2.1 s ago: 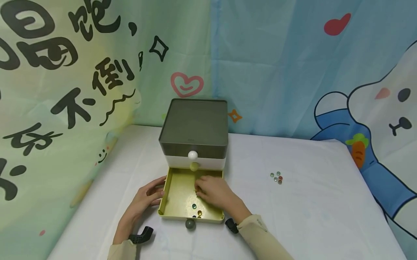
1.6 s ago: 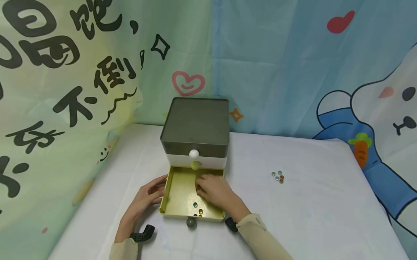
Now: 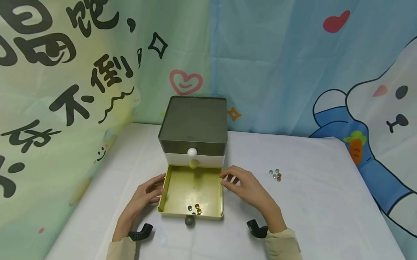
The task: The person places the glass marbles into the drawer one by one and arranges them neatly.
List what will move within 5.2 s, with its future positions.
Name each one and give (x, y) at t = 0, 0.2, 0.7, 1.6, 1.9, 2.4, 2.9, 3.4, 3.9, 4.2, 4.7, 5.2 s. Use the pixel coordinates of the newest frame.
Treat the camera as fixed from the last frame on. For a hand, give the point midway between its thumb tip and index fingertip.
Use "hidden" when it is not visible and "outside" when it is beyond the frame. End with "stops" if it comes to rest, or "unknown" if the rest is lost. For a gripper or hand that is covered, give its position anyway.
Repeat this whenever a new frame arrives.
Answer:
reddish-orange glass marble: (279, 175) (279, 175) (279, 175) (279, 175) (279, 175) (279, 176) (280, 176) (280, 176) (283, 174) (282, 173) (281, 170) (263, 170)
right hand: (225, 180) (233, 178) (252, 165) (284, 167) (285, 171) (285, 175) (284, 175) (285, 176) (286, 172) (285, 170) (285, 168) (266, 169)

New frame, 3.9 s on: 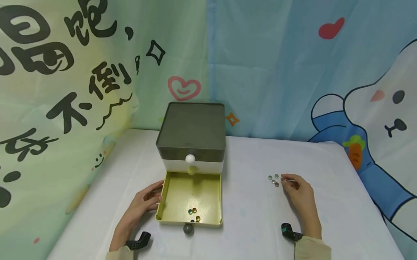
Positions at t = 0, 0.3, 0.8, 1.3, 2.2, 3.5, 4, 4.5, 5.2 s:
reddish-orange glass marble: (282, 179) (282, 178) (280, 176) (262, 175) (223, 186) (199, 190) (197, 193) (196, 197) (196, 198)
right hand: (285, 177) (285, 175) (284, 173) (266, 174) (229, 186) (204, 190) (203, 194) (203, 198) (200, 194)

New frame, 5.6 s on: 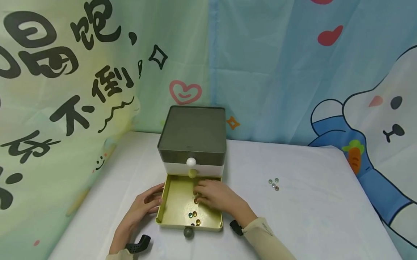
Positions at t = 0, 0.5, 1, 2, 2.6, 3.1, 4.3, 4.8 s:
reddish-orange glass marble: (196, 201) (195, 215) stops
right hand: (202, 196) (207, 192) (220, 187) (264, 178) (280, 177) (279, 183) (279, 188) (279, 188)

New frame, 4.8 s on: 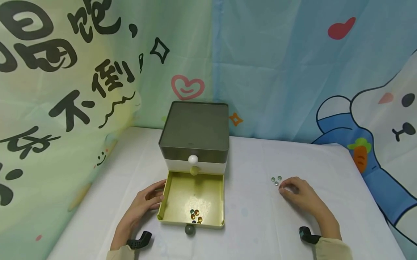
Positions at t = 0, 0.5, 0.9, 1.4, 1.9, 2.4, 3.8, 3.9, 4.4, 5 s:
pale amber glass marble: (280, 188) (276, 191) (263, 189) (235, 189) (216, 191) (202, 193) (203, 197) (203, 199) (199, 210) (199, 210)
right hand: (283, 186) (279, 190) (266, 189) (240, 189) (220, 191) (209, 192) (209, 195) (209, 194) (213, 191) (236, 183)

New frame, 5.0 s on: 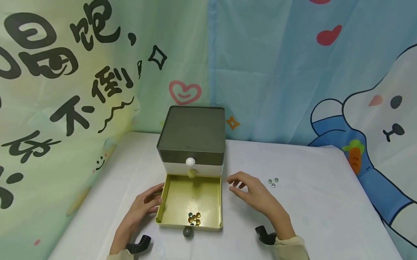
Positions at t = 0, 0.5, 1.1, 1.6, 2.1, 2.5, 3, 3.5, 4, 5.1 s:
clear greenish glass marble: (276, 180) (276, 180) (276, 180) (276, 180) (276, 180) (275, 179) (277, 181) (277, 179) (274, 175) (232, 187)
right hand: (232, 185) (254, 177) (274, 174) (284, 172) (283, 174) (280, 177) (281, 179) (281, 177) (277, 172) (236, 187)

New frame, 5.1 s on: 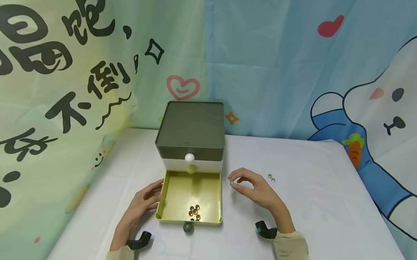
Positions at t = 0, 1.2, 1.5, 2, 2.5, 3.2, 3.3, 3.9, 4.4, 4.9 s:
clear greenish glass marble: (231, 183) (192, 190) (194, 192) hidden hidden (196, 206) stops
right hand: (236, 183) (197, 190) (198, 190) (201, 189) (200, 189) (204, 186) (206, 186) (222, 185) (243, 180) (269, 172)

